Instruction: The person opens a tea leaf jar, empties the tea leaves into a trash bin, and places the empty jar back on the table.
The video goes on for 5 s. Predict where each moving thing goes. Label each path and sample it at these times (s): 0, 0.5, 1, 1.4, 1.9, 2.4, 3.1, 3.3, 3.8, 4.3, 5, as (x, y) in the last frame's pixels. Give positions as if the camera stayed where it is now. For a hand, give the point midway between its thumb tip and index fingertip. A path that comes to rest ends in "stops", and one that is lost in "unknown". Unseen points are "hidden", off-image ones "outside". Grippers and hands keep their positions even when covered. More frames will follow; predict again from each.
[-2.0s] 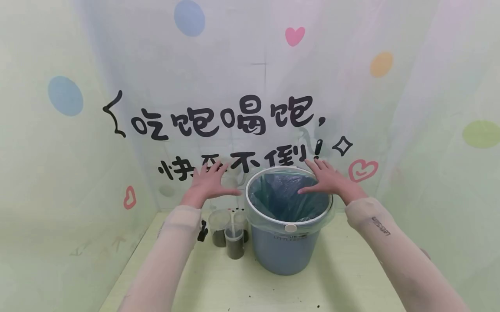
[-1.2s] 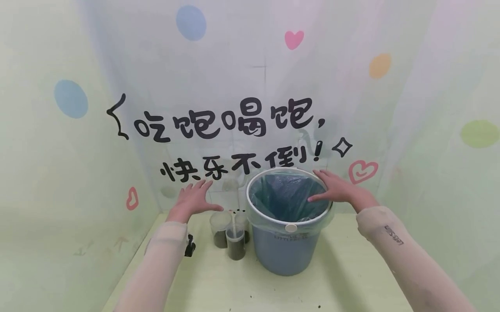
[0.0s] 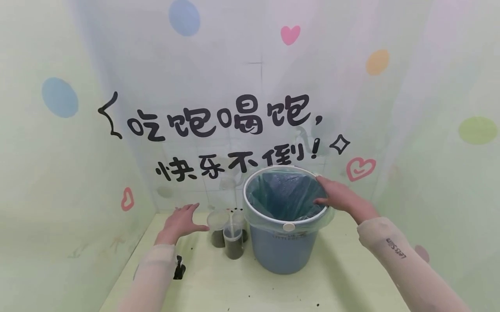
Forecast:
left hand: (196, 216) (198, 226) (200, 233) (202, 237) (204, 235) (205, 235) (209, 234) stops

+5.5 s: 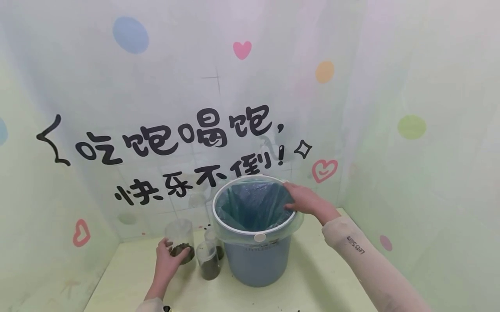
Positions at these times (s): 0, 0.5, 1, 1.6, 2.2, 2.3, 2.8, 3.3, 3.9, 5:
clear tea leaf jar: (180, 243) (180, 227) (179, 211) (184, 203) (188, 204) (189, 203) (193, 201) (192, 204) stops
clear round jar lid: (179, 230) (178, 213) (178, 196) (184, 188) (190, 189) (191, 189) (197, 186) (195, 189) stops
left hand: (170, 243) (171, 228) (173, 211) (176, 204) (179, 204) (179, 204) (183, 203) (184, 205) (184, 206) (184, 210)
right hand: (277, 195) (277, 195) (276, 193) (261, 181) (225, 179) (220, 178) (196, 178) (181, 184) (185, 198) (181, 196)

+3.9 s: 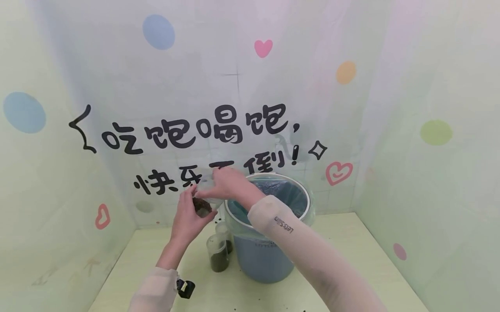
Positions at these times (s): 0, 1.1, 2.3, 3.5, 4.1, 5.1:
clear round jar lid: (210, 185) (211, 186) (213, 186) (216, 188) (217, 194) (217, 193)

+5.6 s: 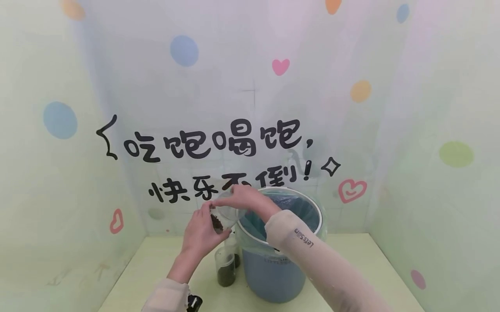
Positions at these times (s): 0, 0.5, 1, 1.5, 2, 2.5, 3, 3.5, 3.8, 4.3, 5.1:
clear round jar lid: (229, 205) (229, 204) (231, 203) (231, 203) (230, 206) (230, 206) (233, 204) (242, 203) (248, 199) (266, 196) (301, 195)
right hand: (215, 196) (215, 200) (217, 202) (216, 202) (216, 200) (214, 203) (217, 202) (222, 199) (228, 196) (246, 192) (283, 191)

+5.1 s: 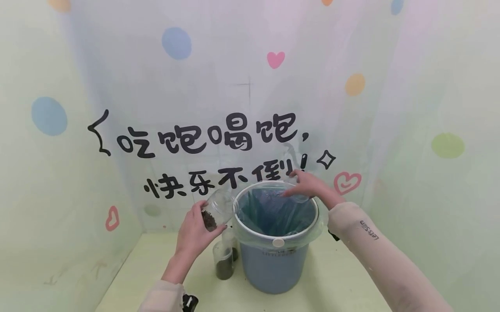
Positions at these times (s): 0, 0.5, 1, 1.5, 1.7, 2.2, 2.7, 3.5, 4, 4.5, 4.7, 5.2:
clear round jar lid: (298, 189) (315, 191) (328, 196) (331, 200) (332, 201) (334, 205) (335, 218) (337, 230) (336, 239) (338, 248) (339, 252) (339, 259)
right hand: (280, 185) (297, 186) (310, 194) (315, 197) (316, 197) (318, 200) (321, 214) (323, 224) (323, 235) (327, 246) (327, 250) (328, 257)

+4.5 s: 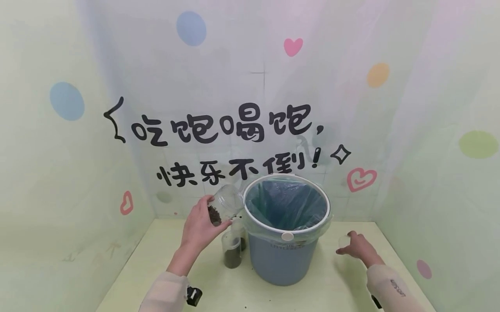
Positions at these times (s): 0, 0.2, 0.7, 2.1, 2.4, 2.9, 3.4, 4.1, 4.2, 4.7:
clear tea leaf jar: (225, 205) (226, 206) (226, 207) (224, 209) (225, 208) (225, 207) (226, 197) (242, 173) (243, 169) (247, 155)
clear round jar lid: (349, 246) (350, 250) (349, 257) (347, 268) stops
left hand: (214, 209) (215, 209) (215, 210) (213, 213) (214, 213) (214, 211) (215, 201) (229, 174) (230, 171) (233, 155)
right hand: (337, 243) (337, 247) (337, 254) (334, 248) (336, 219) (313, 194) (311, 199) stops

